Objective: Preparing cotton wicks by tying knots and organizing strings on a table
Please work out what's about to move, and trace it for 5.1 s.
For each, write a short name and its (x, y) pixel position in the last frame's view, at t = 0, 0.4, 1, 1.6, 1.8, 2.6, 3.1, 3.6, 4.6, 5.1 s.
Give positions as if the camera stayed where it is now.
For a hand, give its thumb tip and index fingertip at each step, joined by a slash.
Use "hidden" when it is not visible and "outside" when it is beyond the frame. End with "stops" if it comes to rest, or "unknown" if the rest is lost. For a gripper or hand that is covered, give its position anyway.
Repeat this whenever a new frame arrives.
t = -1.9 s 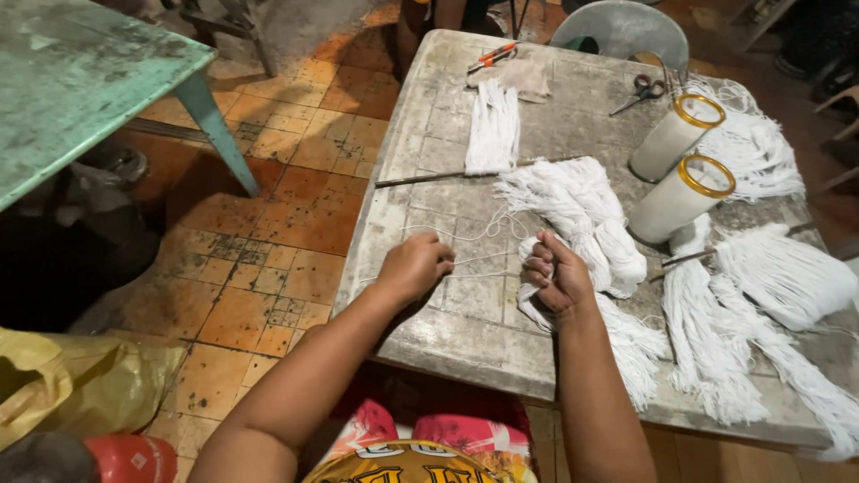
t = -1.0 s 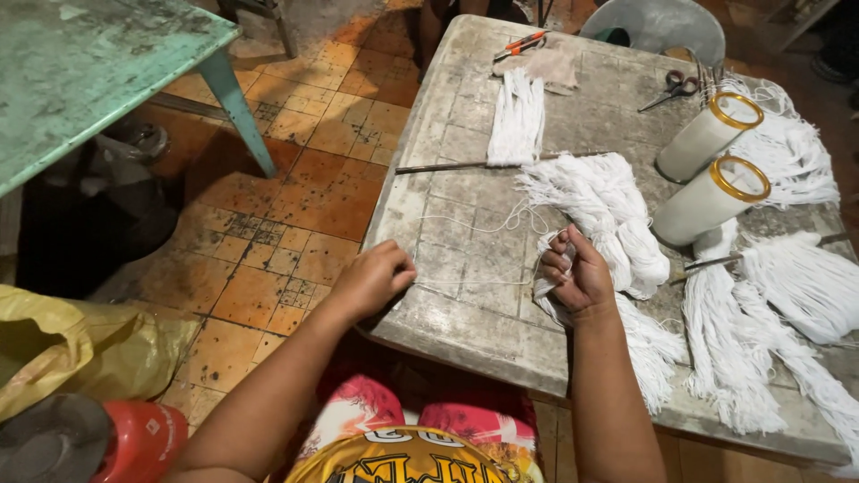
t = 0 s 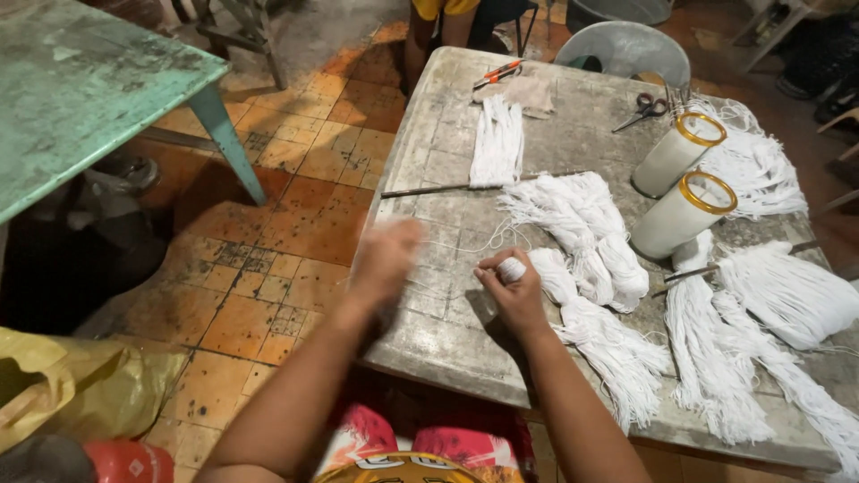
bunch of knotted white cotton wick strings: (511, 270) (526, 269) (528, 261) (535, 264) (533, 268) (514, 281) (571, 271) (504, 267) (554, 259) (570, 254)
left hand: (419, 260)/(418, 253) (494, 265)/(493, 257) (495, 254)/(493, 246) (498, 257)/(496, 256) (493, 260)/(489, 255) (497, 267)/(496, 261) (406, 250)/(402, 246) (383, 186)/(378, 189) (378, 254)/(373, 252) (420, 264)/(413, 259)
right hand: (466, 273)/(473, 267) (489, 262)/(492, 258) (496, 258)/(496, 260) (494, 259)/(497, 257) (502, 260)/(501, 258) (498, 279)/(494, 260) (586, 253)/(587, 223) (469, 276)/(467, 270) (531, 257)/(530, 255) (550, 250)/(545, 236)

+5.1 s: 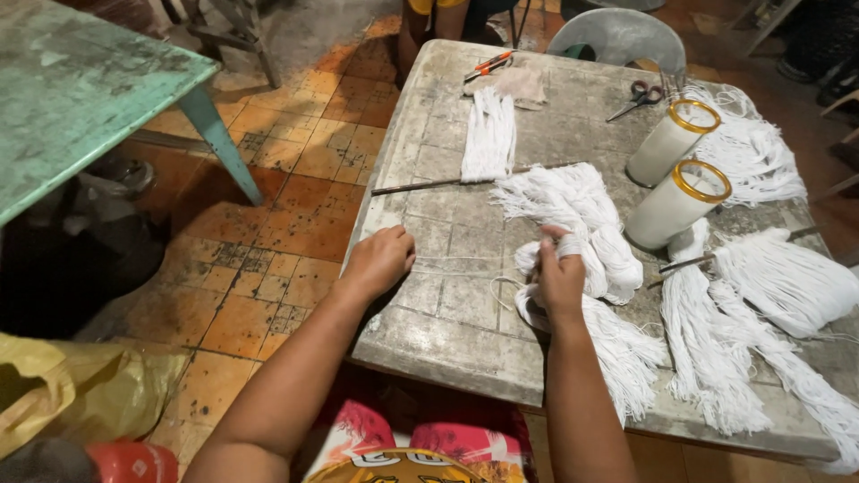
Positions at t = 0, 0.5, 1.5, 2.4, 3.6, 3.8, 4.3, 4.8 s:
bunch of knotted white cotton wick strings: (565, 247) (549, 248) (561, 251) (548, 257) (544, 254) (551, 256) (538, 256) (539, 261)
left hand: (415, 260)/(407, 255) (368, 266)/(365, 263) (362, 247)/(354, 238) (507, 248)/(505, 243) (506, 250)/(505, 247) (505, 243)/(506, 239) (508, 245)/(509, 238) (512, 246)/(513, 240)
right hand: (545, 244)/(540, 230) (527, 245)/(522, 232) (523, 245)/(536, 218) (507, 244)/(535, 213) (511, 245)/(509, 246) (516, 244)/(521, 241) (535, 241)/(523, 237) (501, 265)/(498, 254)

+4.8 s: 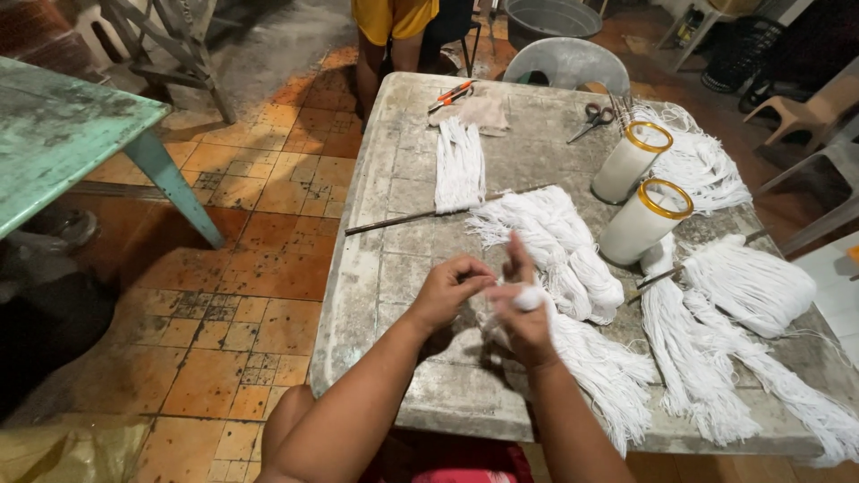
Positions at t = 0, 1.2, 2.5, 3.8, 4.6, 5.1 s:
bunch of knotted white cotton wick strings: (528, 298) (580, 304) (529, 273) (501, 287) stops
left hand: (495, 280)/(494, 273) (502, 281)/(500, 277) (354, 258)/(360, 257) (348, 281)/(348, 276) (384, 297)/(376, 297) (362, 294)/(356, 282)
right hand: (489, 305)/(485, 293) (545, 295)/(568, 271) (488, 283)/(490, 255) (515, 242)/(511, 244) (505, 241)/(502, 244) (511, 238)/(512, 240)

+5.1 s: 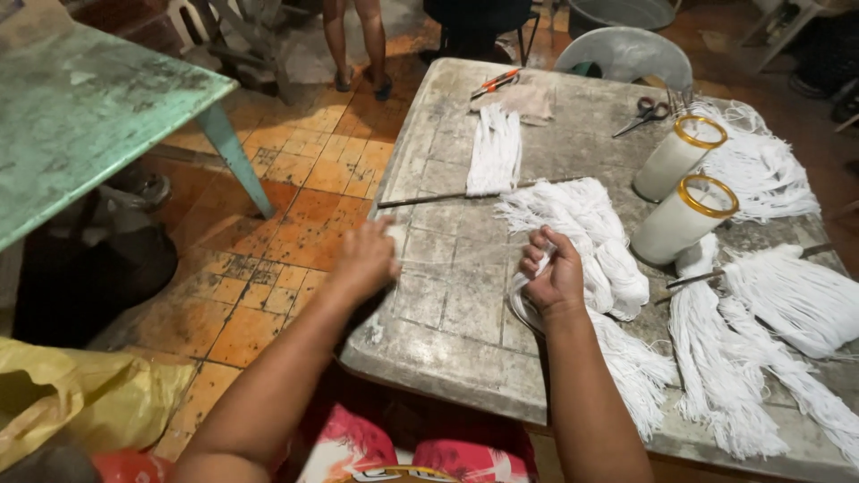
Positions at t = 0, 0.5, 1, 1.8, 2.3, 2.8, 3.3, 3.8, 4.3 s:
bunch of knotted white cotton wick strings: (528, 278) (523, 245) (520, 249) (495, 292) (529, 254) (535, 255) (531, 257) (507, 263) (751, 305)
left hand: (391, 272)/(386, 260) (395, 230)/(386, 234) (494, 246)/(496, 240) (501, 270)/(500, 260) (495, 253)/(491, 249) (498, 246)/(496, 240) (500, 245)/(499, 239) (503, 254)/(505, 248) (518, 281)/(520, 283)
right hand: (545, 230)/(546, 232) (484, 246)/(492, 243) (491, 243)/(493, 240) (477, 262)/(470, 249) (499, 247)/(499, 252) (499, 251)/(501, 246) (535, 234)/(522, 229) (470, 254)/(486, 228) (815, 266)/(847, 248)

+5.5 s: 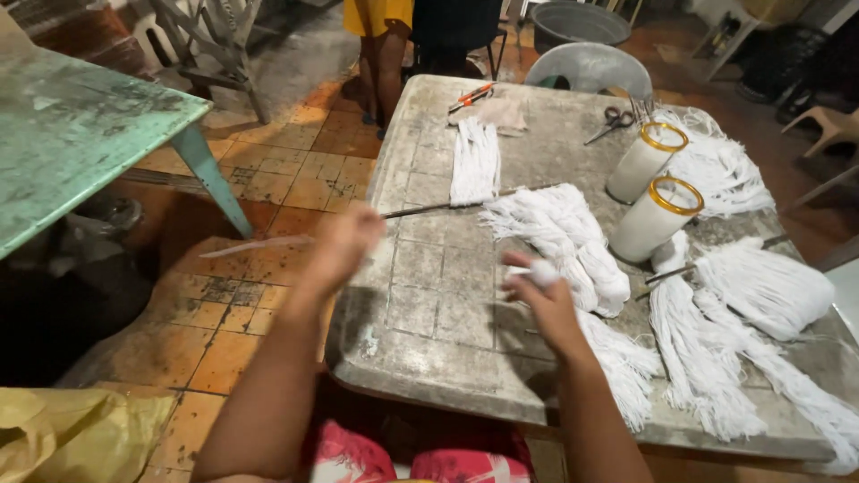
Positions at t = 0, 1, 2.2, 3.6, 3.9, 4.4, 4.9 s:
bunch of knotted white cotton wick strings: (541, 274) (522, 289) (520, 288) (519, 261) (527, 267) (495, 294) (525, 266)
left hand: (395, 234)/(390, 228) (363, 262)/(362, 257) (397, 287)/(391, 286) (495, 242)/(506, 235) (504, 258)/(507, 252) (500, 265)/(500, 257) (494, 252)/(489, 246)
right hand: (508, 279)/(508, 254) (535, 238)/(530, 235) (525, 239)/(517, 234) (487, 257)/(510, 247) (490, 258)/(492, 256) (496, 261)/(483, 277) (496, 255)/(495, 257)

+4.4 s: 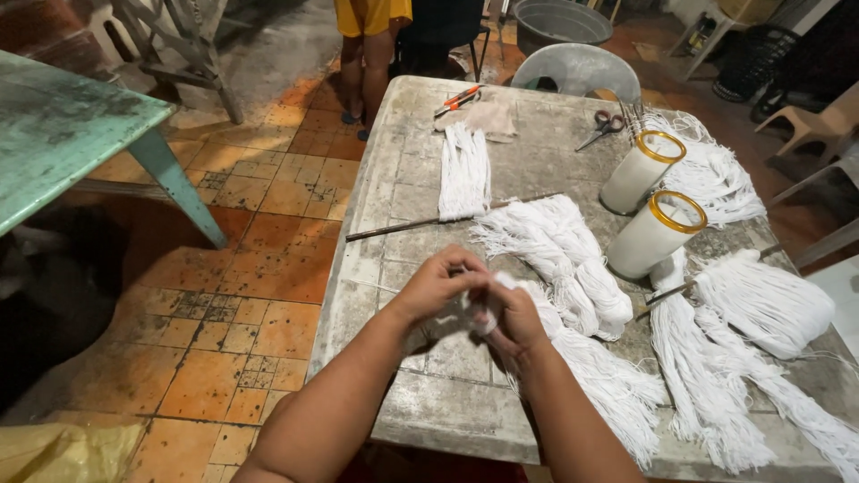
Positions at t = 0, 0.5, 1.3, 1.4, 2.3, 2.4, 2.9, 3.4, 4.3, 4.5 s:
bunch of knotted white cotton wick strings: (486, 314) (516, 283) (529, 283) (534, 277) (709, 324) (725, 333) (574, 297) (572, 301) (481, 286) (506, 300)
left hand: (490, 283)/(490, 274) (484, 268)/(478, 261) (490, 274)/(488, 268) (487, 271)/(487, 263) (509, 290)/(508, 291) (503, 295)/(505, 298) (509, 297)/(505, 291) (429, 222)/(435, 233) (456, 296)/(460, 289) (426, 290)/(428, 282)
right hand: (486, 279)/(472, 296) (485, 272)/(484, 273) (496, 270)/(495, 273) (514, 264)/(504, 266) (788, 292)/(814, 262) (782, 297)/(837, 265) (542, 291)/(550, 269) (537, 300)/(544, 279) (447, 306)/(447, 294) (493, 261)/(489, 265)

